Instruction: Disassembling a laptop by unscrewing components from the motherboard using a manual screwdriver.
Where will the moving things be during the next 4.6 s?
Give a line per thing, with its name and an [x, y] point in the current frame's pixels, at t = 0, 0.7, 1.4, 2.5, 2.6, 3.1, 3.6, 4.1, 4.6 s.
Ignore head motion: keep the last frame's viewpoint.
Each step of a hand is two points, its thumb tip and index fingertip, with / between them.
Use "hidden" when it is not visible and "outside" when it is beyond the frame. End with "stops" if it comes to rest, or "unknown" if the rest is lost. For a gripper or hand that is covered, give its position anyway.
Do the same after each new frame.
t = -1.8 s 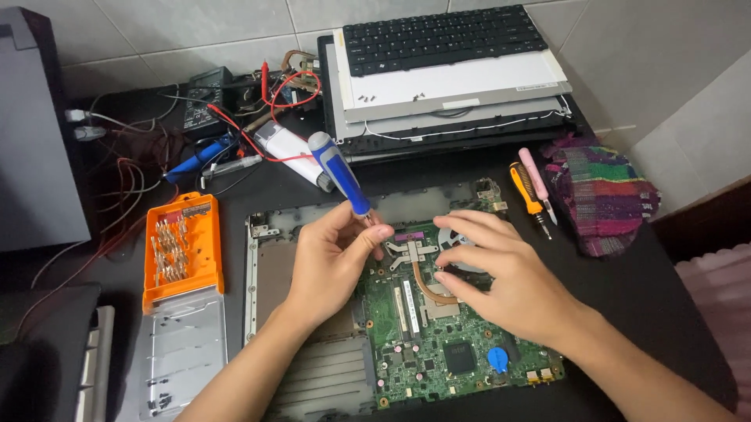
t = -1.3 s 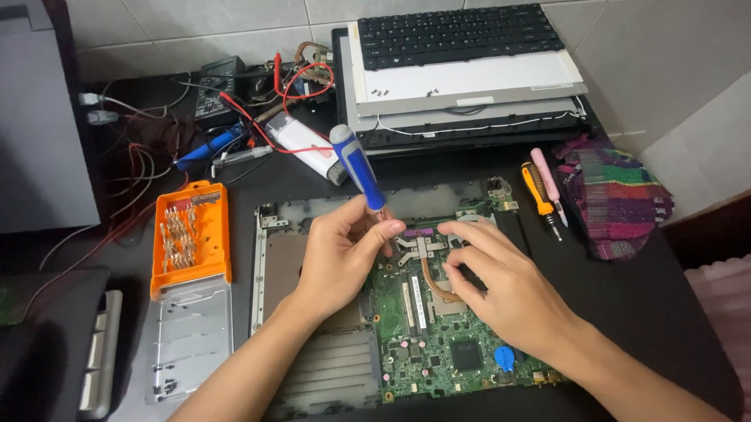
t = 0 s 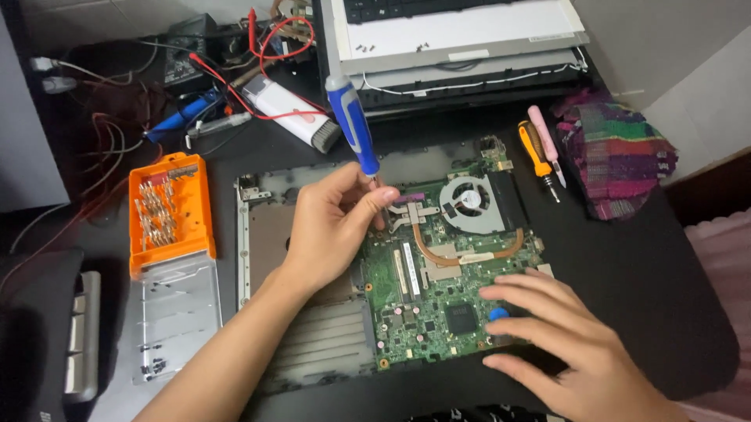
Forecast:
blue and gray screwdriver: [359, 138] [361, 141] [360, 138] [449, 239] [450, 242] [453, 257] [439, 273] [435, 266] [446, 250]
left hand: [392, 193]/[375, 209] [391, 193]/[381, 205] [392, 192]/[378, 207] [446, 278]/[445, 293] [445, 274]/[447, 296] [441, 280]/[438, 292] [439, 287]/[445, 282] [440, 286]/[451, 277] [447, 287]/[447, 284]
right hand: [489, 358]/[485, 333] [497, 340]/[488, 347] [494, 342]/[486, 344] [439, 264]/[431, 195] [428, 272]/[446, 222] [417, 263]/[506, 275] [468, 277]/[399, 246] [461, 247]/[417, 253] [445, 273]/[412, 222]

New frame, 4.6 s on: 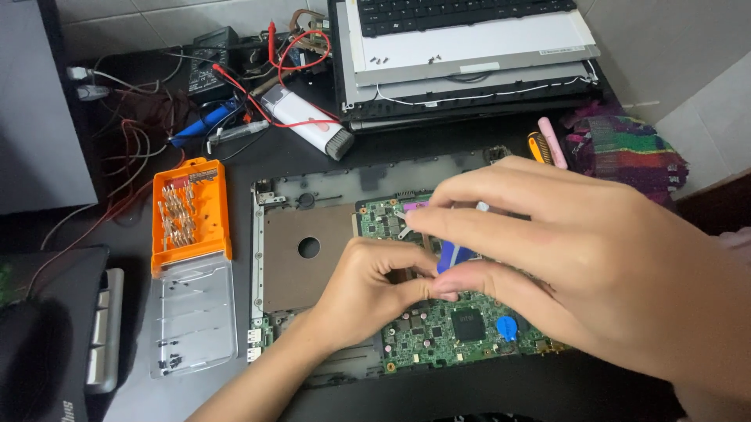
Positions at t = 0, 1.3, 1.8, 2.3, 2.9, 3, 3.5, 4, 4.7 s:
right hand: [452, 277]/[421, 228] [503, 240]/[423, 228] [453, 277]/[425, 240] [461, 293]/[421, 235] [493, 238]/[437, 242] [499, 242]/[433, 234] [457, 280]/[424, 233] [476, 261]/[425, 235] [502, 219]/[437, 232]

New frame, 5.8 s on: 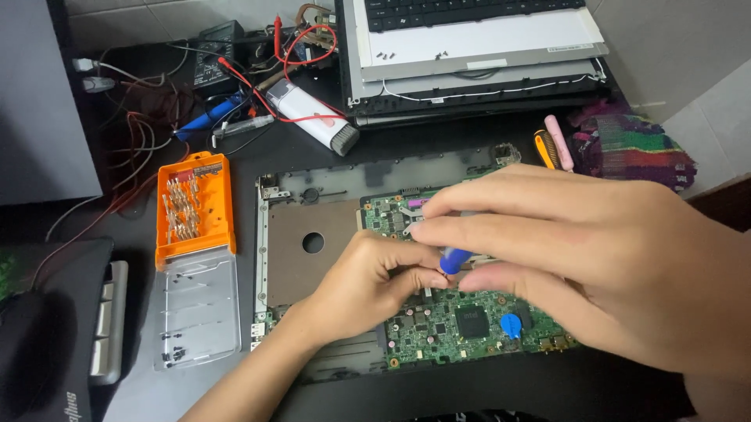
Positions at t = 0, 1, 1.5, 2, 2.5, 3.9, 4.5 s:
left hand: [450, 281]/[454, 283] [454, 287]/[457, 282] [452, 287]/[466, 276] [460, 305]/[456, 288] [452, 284]/[459, 286] [452, 288]/[465, 277] [457, 302]/[459, 276]
right hand: [467, 281]/[428, 235] [455, 286]/[427, 239] [469, 254]/[437, 241] [456, 301]/[441, 257] [462, 285]/[434, 234] [490, 237]/[437, 229] [456, 278]/[431, 253]

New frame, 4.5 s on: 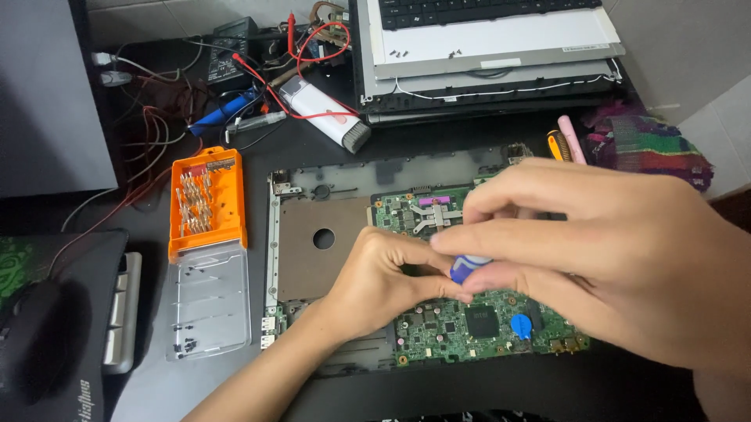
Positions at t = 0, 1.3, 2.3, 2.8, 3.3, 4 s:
blue and gray screwdriver: [466, 266] [460, 264] [469, 246] [459, 257] [471, 262] [519, 240]
left hand: [469, 300]/[471, 274] [460, 280]/[466, 290] [467, 283]/[472, 278] [469, 298]/[462, 282] [469, 296]/[468, 284] [501, 274]/[501, 276]
right hand: [472, 274]/[447, 249] [467, 264]/[423, 233] [473, 263]/[434, 224] [487, 250]/[448, 238] [475, 292]/[441, 232] [501, 270]/[511, 224]

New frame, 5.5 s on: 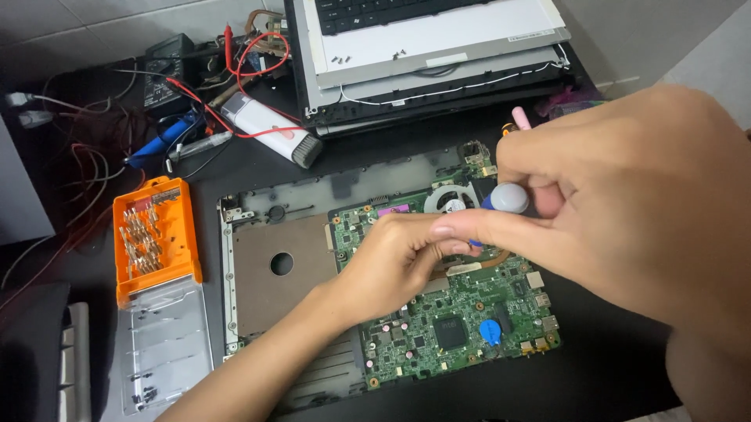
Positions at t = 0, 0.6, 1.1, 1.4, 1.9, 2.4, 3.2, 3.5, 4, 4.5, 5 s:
blue and gray screwdriver: [495, 211] [491, 203] [487, 205] [470, 221] [478, 213] [482, 216] [468, 222] [478, 212] [473, 216] [470, 221] [469, 224]
left hand: [445, 243]/[473, 249] [453, 241]/[478, 232] [462, 245]/[478, 248] [465, 247]/[479, 251] [478, 260]/[471, 252] [473, 255]/[471, 252] [476, 264]/[472, 251] [469, 251]/[474, 248] [463, 249]/[485, 245] [473, 255]/[475, 248] [474, 260]/[475, 251]
right hand: [439, 225]/[586, 218] [471, 198]/[520, 215] [467, 206]/[509, 219] [475, 220]/[453, 216] [464, 242]/[439, 194] [466, 246]/[432, 192] [474, 216]/[441, 202] [479, 218]/[435, 185] [491, 201]/[439, 188] [495, 199]/[448, 197] [472, 223]/[445, 214]

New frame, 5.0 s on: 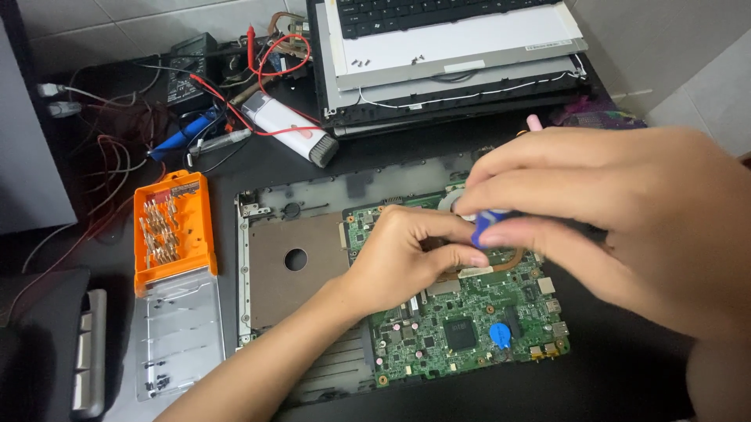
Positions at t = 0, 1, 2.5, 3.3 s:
blue and gray screwdriver: [486, 225] [476, 220] [484, 220] [406, 118]
left hand: [488, 261]/[489, 253] [487, 257]/[476, 258] [483, 251]/[477, 254] [447, 199]/[439, 198]
right hand: [492, 222]/[466, 213] [489, 222]/[455, 204] [510, 202]/[458, 194] [504, 261]/[464, 137]

